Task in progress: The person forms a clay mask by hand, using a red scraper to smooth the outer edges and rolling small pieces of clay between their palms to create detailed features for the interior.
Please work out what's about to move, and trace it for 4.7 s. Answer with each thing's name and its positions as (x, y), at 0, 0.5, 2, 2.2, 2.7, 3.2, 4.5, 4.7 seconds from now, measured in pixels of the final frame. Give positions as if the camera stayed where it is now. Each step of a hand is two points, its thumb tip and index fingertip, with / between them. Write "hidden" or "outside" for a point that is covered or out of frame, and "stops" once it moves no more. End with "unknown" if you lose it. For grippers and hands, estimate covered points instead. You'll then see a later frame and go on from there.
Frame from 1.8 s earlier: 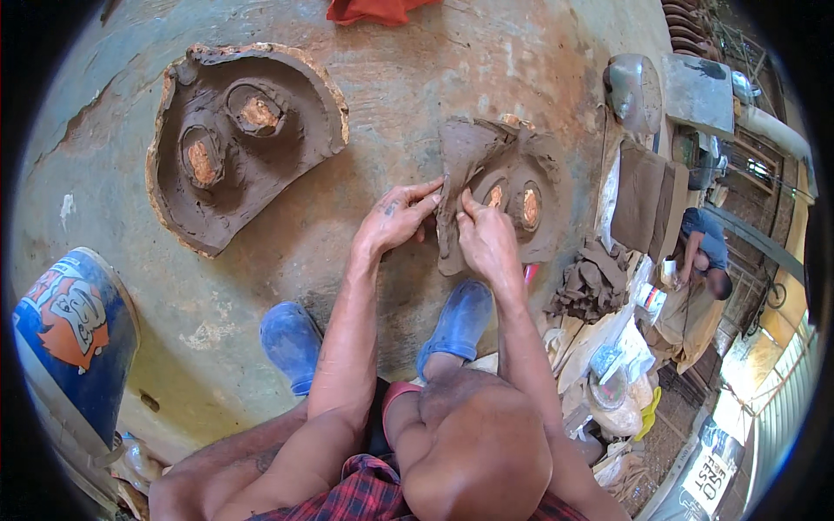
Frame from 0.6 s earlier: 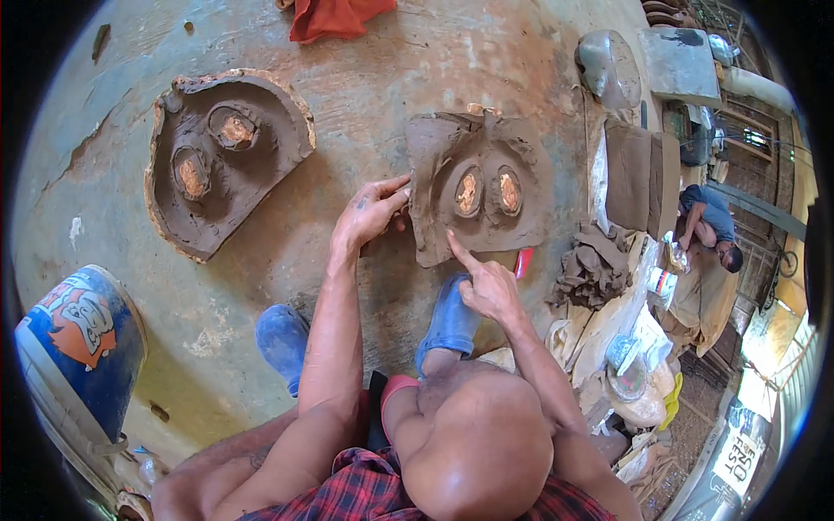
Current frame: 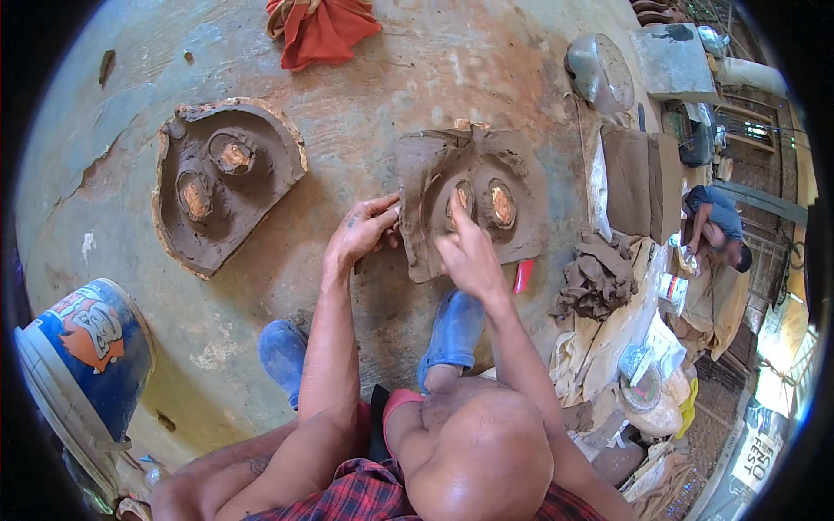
clay-lined mask mold: (474, 202) (473, 202) (513, 211) (513, 211) (470, 203) (469, 205) stops
left hand: (400, 210)/(407, 201) (403, 213)/(411, 197) (521, 238)/(503, 240) (490, 233)/(470, 238) (368, 242)/(375, 244) (388, 266)/(404, 269) (420, 282)/(427, 285) (419, 284)/(427, 286)
right hand: (446, 242)/(455, 191) (436, 208)/(446, 183) (512, 251)/(526, 223) (506, 254)/(514, 230) (450, 264)/(447, 249) (485, 269)/(490, 268) (474, 250)/(477, 262) (481, 245)/(489, 262)

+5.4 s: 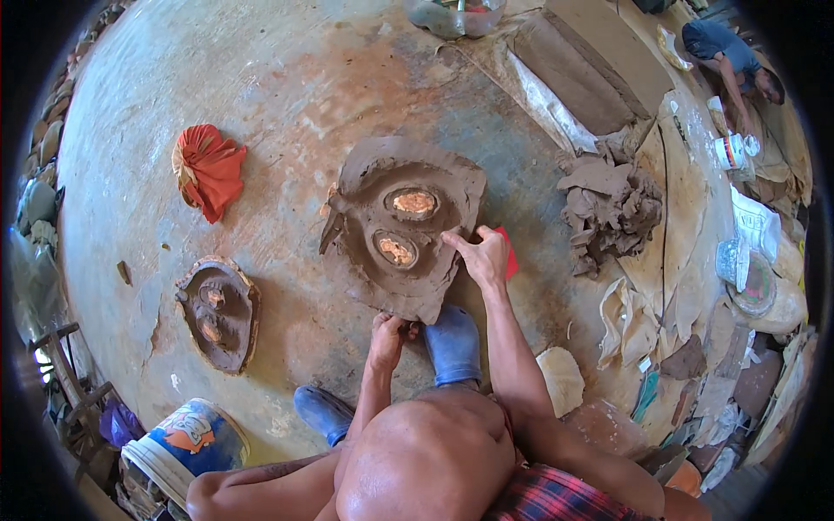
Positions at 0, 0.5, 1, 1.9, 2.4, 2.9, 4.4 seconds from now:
left hand: (405, 314)/(413, 312) (406, 315)/(414, 311) (405, 315)/(413, 311) (411, 312)/(418, 312) (410, 315)/(419, 314) (416, 311)/(425, 311) (334, 222)/(316, 202)
right hand: (443, 234)/(472, 244) (451, 227)/(474, 230) (455, 213)/(474, 204) (479, 197)/(499, 166) (487, 269)/(446, 227) (484, 291)/(439, 257) (667, 203)/(684, 186)

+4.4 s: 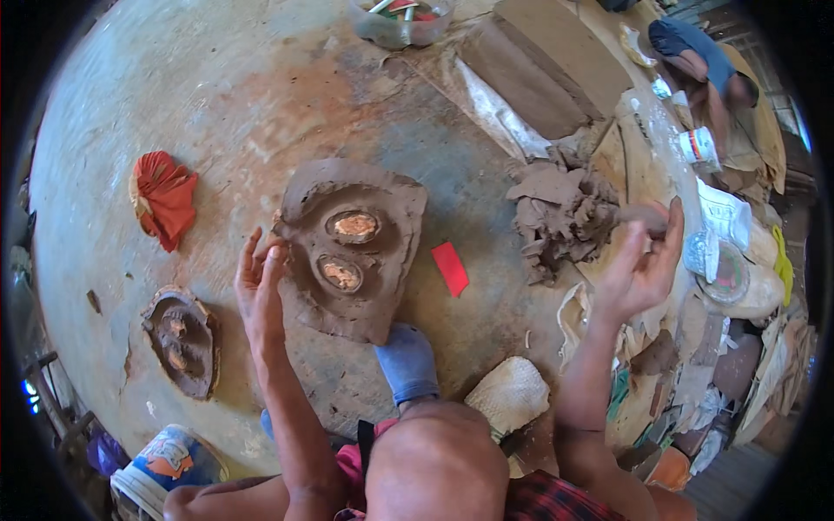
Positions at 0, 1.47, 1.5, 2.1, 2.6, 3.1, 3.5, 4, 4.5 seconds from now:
red scraper: (450, 268) (280, 222) (281, 224) (292, 233) (308, 260) (314, 289) (329, 308) (359, 316) (411, 267)
long clay strip: hidden hidden hidden (339, 291) (341, 289) (334, 297) (326, 306) (309, 318) (306, 320)
left hand: (276, 251)/(260, 230) (310, 257)/(291, 254) (310, 257)/(291, 254) (309, 254)/(290, 255) (302, 261)/(290, 255) (291, 272)/(282, 262) (278, 288)/(269, 281) (256, 308)/(248, 302) (264, 318)/(246, 295)
right hand: (617, 218)/(636, 199) (294, 216)/(290, 208) (295, 217)/(291, 208) (307, 224)/(303, 221) (322, 254)/(319, 250) (330, 279)/(326, 275) (344, 292)/(337, 290) (379, 300)/(371, 300) (433, 255)/(427, 253)

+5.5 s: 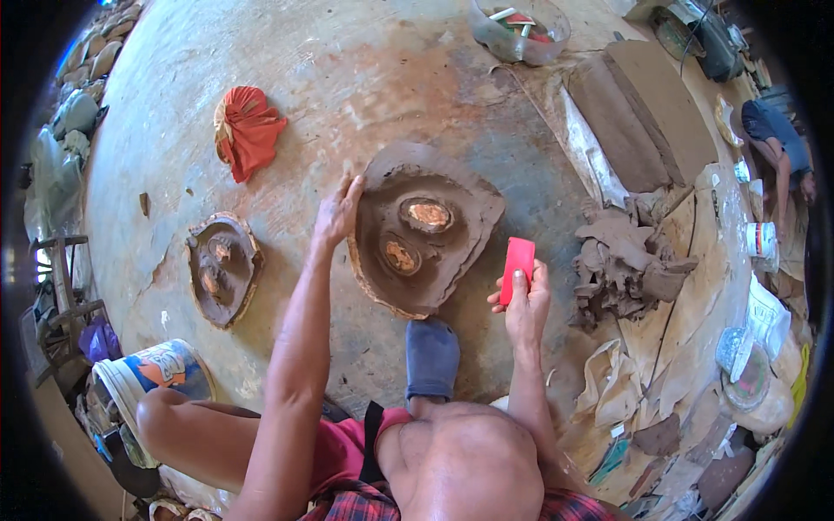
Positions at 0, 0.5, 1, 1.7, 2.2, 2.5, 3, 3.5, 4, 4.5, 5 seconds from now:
clay-lined mask mold: (420, 232) (427, 237) (427, 241) (422, 243) (422, 243) (422, 243) (422, 243) (422, 243) (422, 243) (443, 244) (446, 240)
red scraper: (517, 270) (489, 207) (460, 191) (421, 205) (404, 222) (400, 235) (402, 268) (354, 319) (408, 228) (412, 193) (406, 237)
wide clay strip: hidden hidden (394, 189) (395, 183) (382, 187) (371, 189) (351, 191) (324, 162) hidden hidden hidden
left hand: (359, 183)/(344, 172) (351, 261)/(317, 249) (424, 166)/(434, 144) (430, 162)/(446, 148) (412, 150)/(420, 125) (389, 141)/(393, 113) (347, 148)/(347, 115) (315, 156)/(317, 103) (629, 305)/(640, 221) (382, 280)/(368, 261) (394, 282)/(379, 260)
right hand: (518, 268)/(514, 261) (493, 206)/(489, 202) (463, 185)/(458, 194) (420, 202)/(423, 207) (403, 217)/(409, 218) (399, 231)/(406, 231) (400, 264)/(408, 264) (353, 314)/(360, 310) (409, 224)/(413, 228) (419, 189)/(418, 173) (410, 233)/(403, 220)

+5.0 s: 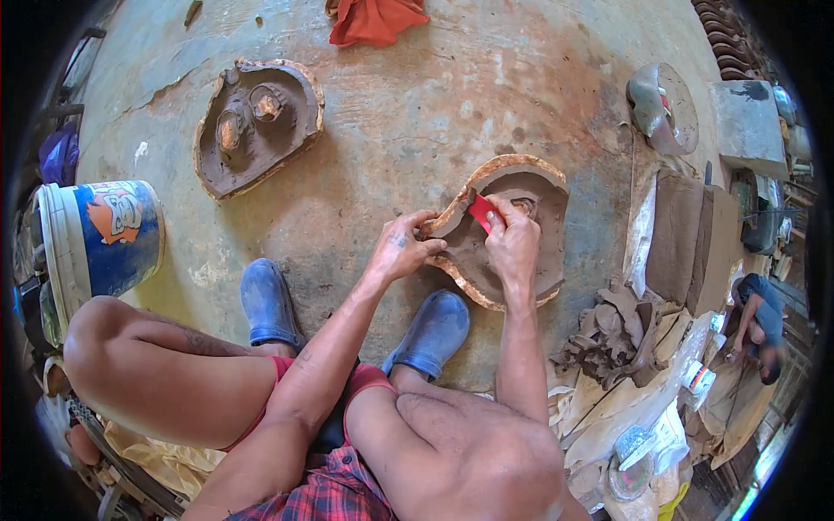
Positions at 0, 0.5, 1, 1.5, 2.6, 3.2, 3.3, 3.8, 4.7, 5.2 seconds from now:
clay-lined mask mold: (503, 233) (503, 233) (501, 232) (510, 234) (496, 222) (509, 199) (509, 199) (506, 201) (520, 194) (523, 192)
red scraper: (485, 214) (504, 185) (480, 216) (447, 248) (594, 175) (541, 307) (566, 298) (534, 206) (439, 158) (439, 163)
lump of clay trimmings: hidden hidden (458, 213) (432, 225) (393, 178) (488, 64) (393, 96) (404, 198) (445, 230) (465, 247)
left hand: (443, 246)/(433, 213) (445, 244)/(433, 213) (446, 244)/(436, 212) (429, 252)/(441, 211) (428, 197)/(412, 189) (519, 66)/(513, 83) (434, 80)/(440, 101) (420, 181)/(423, 183) (484, 244)/(495, 246) (488, 246)/(499, 247)
right hand: (492, 212)/(491, 195) (515, 193)/(516, 176) (491, 216)/(490, 200) (451, 250)/(449, 233) (596, 172)/(586, 169) (544, 306)/(537, 302) (568, 298)/(560, 297) (537, 216)/(538, 200) (474, 173)/(475, 166) (484, 244)/(488, 241)

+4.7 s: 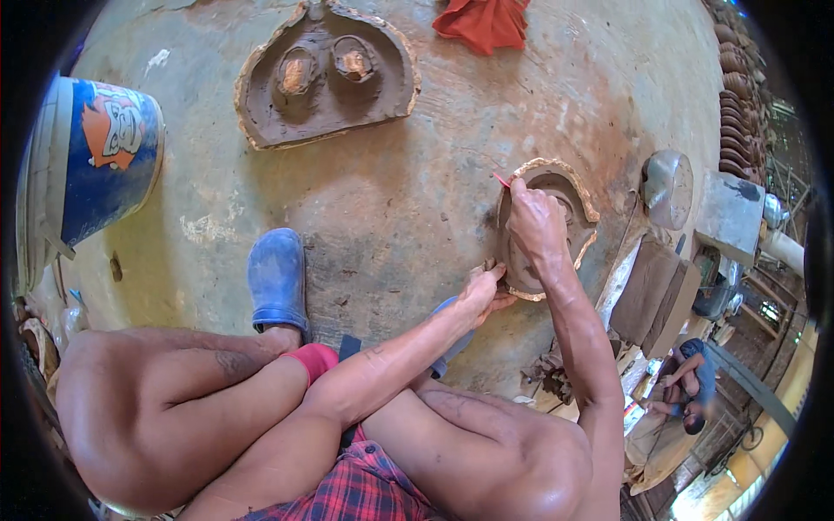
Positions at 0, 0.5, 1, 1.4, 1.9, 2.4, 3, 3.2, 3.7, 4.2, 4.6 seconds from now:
red scraper: (502, 181) (500, 185) (498, 190) (497, 264) (543, 301) (514, 354) stops
lump of clay trimmings: (470, 241) (482, 260) (476, 269) (480, 268) (475, 285) (536, 304) (611, 337) (628, 431) hidden hidden hidden
left hand: (502, 263)/(508, 267) (503, 265)/(512, 268) (494, 268)/(502, 266) (496, 268)/(502, 266) (478, 268)/(467, 265) (513, 312)/(510, 317) (642, 328)/(626, 296) (662, 352)/(652, 291) (633, 243)/(639, 182) (543, 101)/(551, 75) (483, 126)/(477, 131)
right hand: (522, 203)/(524, 197) (508, 265)/(511, 262) (519, 214)/(521, 209) (513, 271)/(517, 269) (543, 318)/(550, 320) (539, 310)/(537, 297) (596, 342)/(618, 334) (619, 426)/(629, 426) (625, 382)/(636, 382) (592, 399)/(595, 408) (558, 384)/(556, 390)

